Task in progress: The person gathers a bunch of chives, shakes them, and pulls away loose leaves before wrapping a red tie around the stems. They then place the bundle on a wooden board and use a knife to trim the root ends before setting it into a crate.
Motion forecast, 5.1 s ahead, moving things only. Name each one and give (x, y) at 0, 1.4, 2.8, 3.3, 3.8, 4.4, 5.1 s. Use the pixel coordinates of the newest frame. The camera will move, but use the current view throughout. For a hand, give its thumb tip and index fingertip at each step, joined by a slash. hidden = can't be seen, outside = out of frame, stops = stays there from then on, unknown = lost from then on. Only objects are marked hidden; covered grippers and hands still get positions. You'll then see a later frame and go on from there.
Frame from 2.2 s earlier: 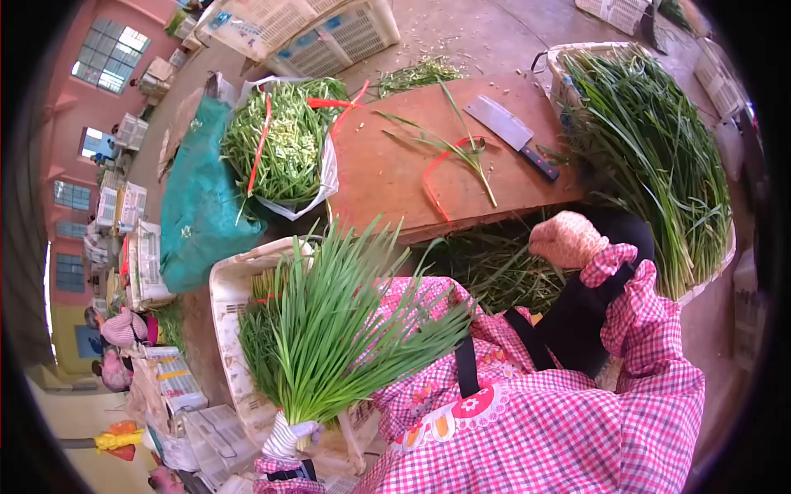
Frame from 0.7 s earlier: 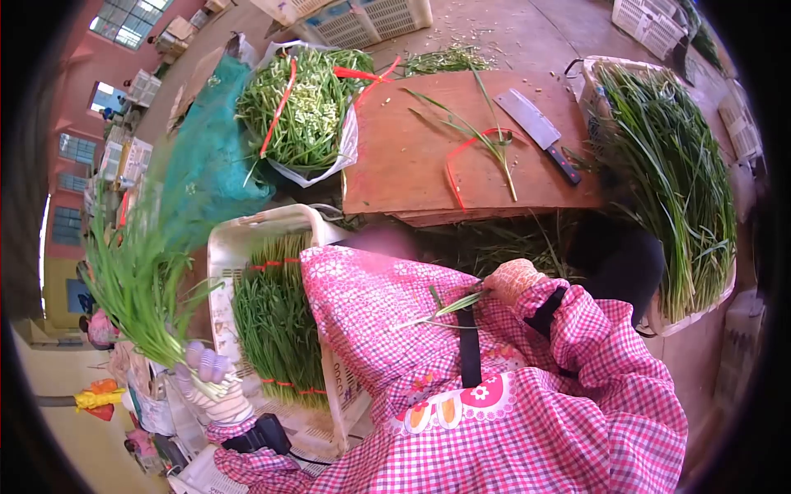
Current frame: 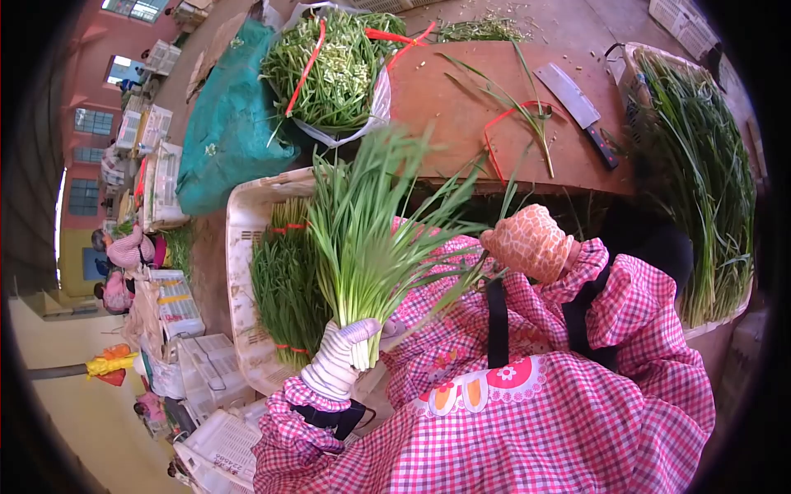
bunch of green chives: (368, 247) (343, 245) hidden (435, 199) (356, 221) (387, 247) (425, 251)
left hand: (374, 324)/(381, 309) (341, 347)/(350, 327) unknown
right hand: (505, 257)/(505, 249) (540, 210)/(545, 208) unknown

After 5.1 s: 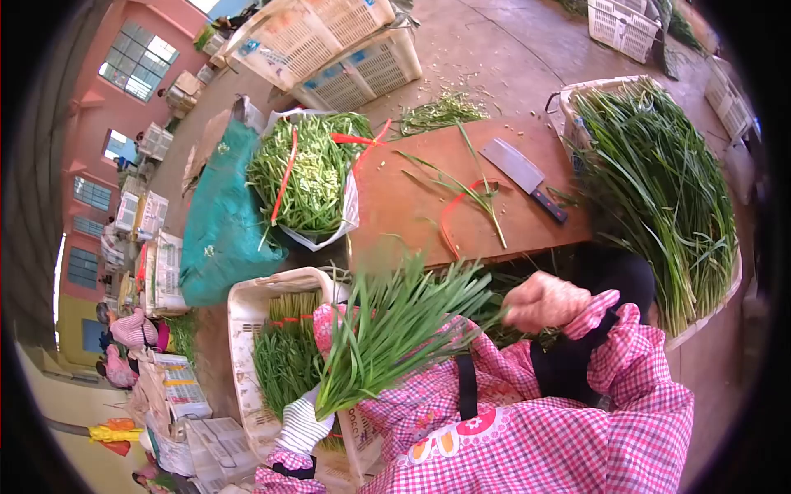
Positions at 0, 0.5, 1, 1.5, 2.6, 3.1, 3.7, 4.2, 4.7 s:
bunch of green chives: (395, 333) (408, 343) (398, 349) (413, 343) (407, 343) (418, 340) (414, 345) (386, 369) (367, 373)
left hand: (334, 406)/(331, 383) (329, 413)/(331, 382) (315, 411)/(328, 377) (326, 409)/(338, 376) (323, 399)/(337, 367) (327, 394)/(340, 362) (327, 396)/(337, 368) (292, 422)/(301, 393) (293, 433)/(299, 403)
right hand: (510, 316)/(513, 318) (556, 301)/(552, 283) (424, 385)/(414, 376) (446, 391)/(446, 385) (411, 371)/(410, 383) (525, 338)/(513, 316) (484, 373)/(488, 369) (504, 321)/(496, 309) (439, 337)/(435, 332)

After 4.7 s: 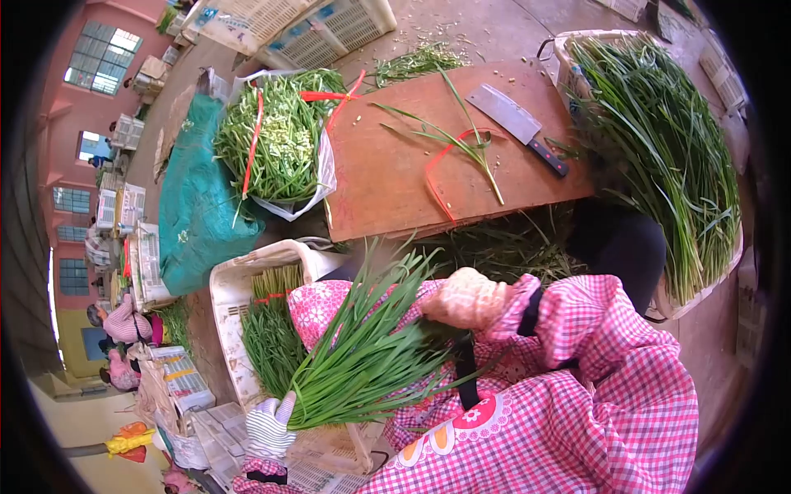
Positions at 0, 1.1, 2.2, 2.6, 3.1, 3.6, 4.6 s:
bunch of green chives: (361, 352) (369, 351) (179, 82) (346, 133) (331, 65) (427, 125) (435, 107)
left hand: (291, 425)/(293, 393) (293, 423)/(299, 394) (216, 143)/(230, 149) (350, 162)/(358, 166) (379, 96)/(389, 100) (460, 169)/(466, 170) (403, 188)/(382, 184)
right hand: (437, 311)/(431, 305) (493, 256)/(482, 251) (490, 266)/(482, 261) (699, 179)/(704, 170) (491, 183)/(501, 168) (481, 172)/(484, 177) (457, 167)/(463, 146)

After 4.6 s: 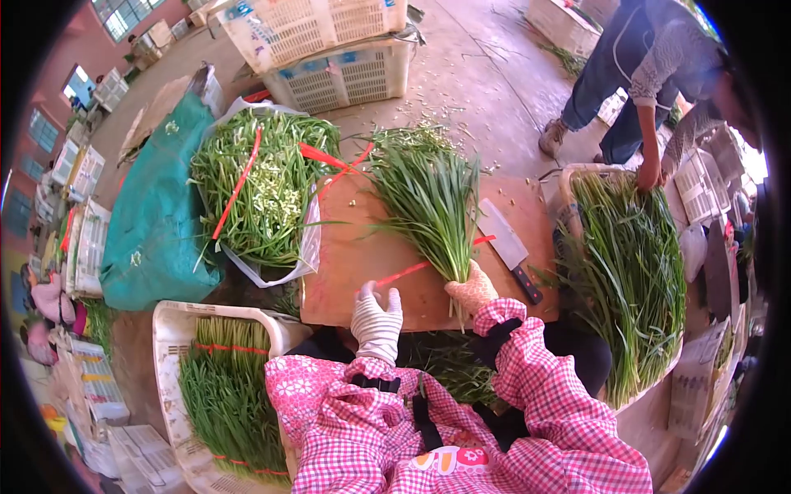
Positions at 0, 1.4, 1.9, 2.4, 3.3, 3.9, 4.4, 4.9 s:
bunch of green chives: (435, 210) (457, 182) (417, 231) stops
bunch of green chives: hidden hidden hidden hidden (649, 364) (627, 338) (629, 338) (637, 333)
red tie strip: (414, 268) (442, 275) (466, 272) (467, 274) (483, 283) stops
left hand: (394, 293)/(372, 283) (401, 270)/(411, 278) (391, 272)/(394, 287) (387, 271)/(387, 283) (406, 241)/(386, 220) (619, 382)/(622, 370) (620, 387)/(621, 382) (628, 379)/(627, 384)
right hand: (448, 284)/(456, 262) (457, 277)/(465, 248) (458, 305)/(468, 279) (450, 358)/(445, 351) (618, 397)/(617, 379) (615, 394)/(642, 367) (632, 387)/(646, 359) (636, 386)/(649, 361)

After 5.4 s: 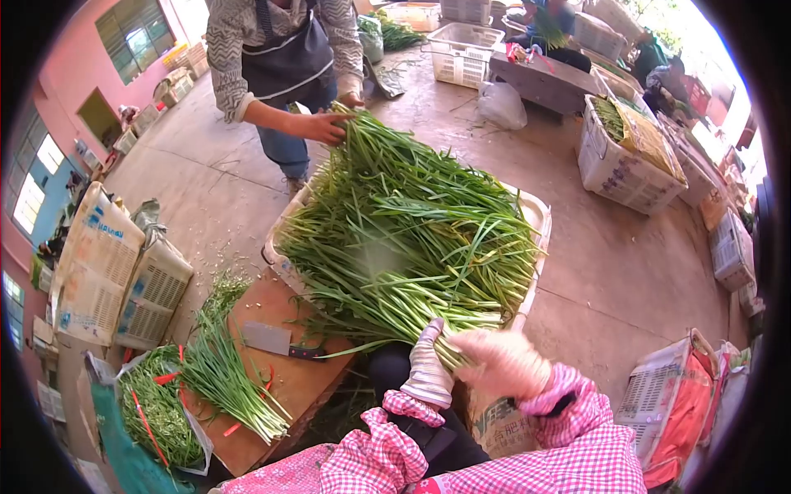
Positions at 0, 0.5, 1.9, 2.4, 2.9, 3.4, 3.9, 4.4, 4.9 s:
bunch of green chives: (402, 311) (397, 314) (391, 332) (384, 329) (384, 328) (363, 333) (349, 277) (391, 306) (386, 316)
left hand: (438, 320)/(450, 318) (436, 334)/(443, 331) (430, 346)/(441, 340) (422, 354)/(437, 346) (421, 350)/(434, 351) (388, 362)/(410, 362) (389, 374)/(415, 343) (438, 365)/(453, 363) (426, 368)/(449, 363)
right hand: (465, 364)/(455, 329) (451, 324)/(443, 297) (473, 338)/(465, 304) (473, 384)/(446, 365) (465, 355)/(459, 322) (437, 337)/(421, 301) (436, 340)/(427, 304) (481, 327)/(474, 312) (449, 321)/(454, 329)

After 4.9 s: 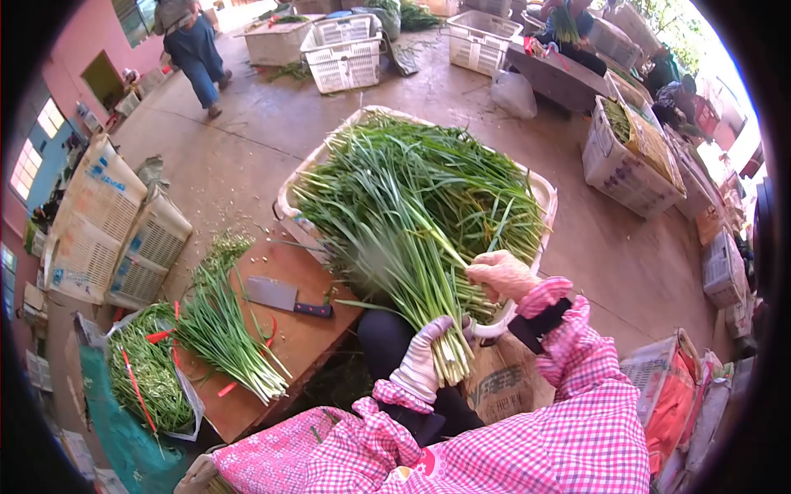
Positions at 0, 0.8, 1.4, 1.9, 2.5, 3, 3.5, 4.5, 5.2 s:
bunch of green chives: (408, 266) (399, 262) (172, 270) (233, 316) (342, 304) (293, 326) (204, 309) (166, 395) outside
left hand: (443, 320)/(463, 318) (414, 316)/(433, 307) (216, 359)/(248, 291) (258, 350)/(275, 345) (283, 378)/(259, 348) (325, 434)/(263, 397) (248, 379)/(220, 342) (206, 407)/(189, 378) outside
right hand: (467, 274)/(470, 284) (485, 293)/(498, 253) (492, 253)/(492, 238) (472, 243)/(468, 202) (300, 332)/(270, 334) (299, 325)/(280, 326) (246, 360)/(222, 352) (184, 403)/(181, 401) (314, 417)/(320, 417)

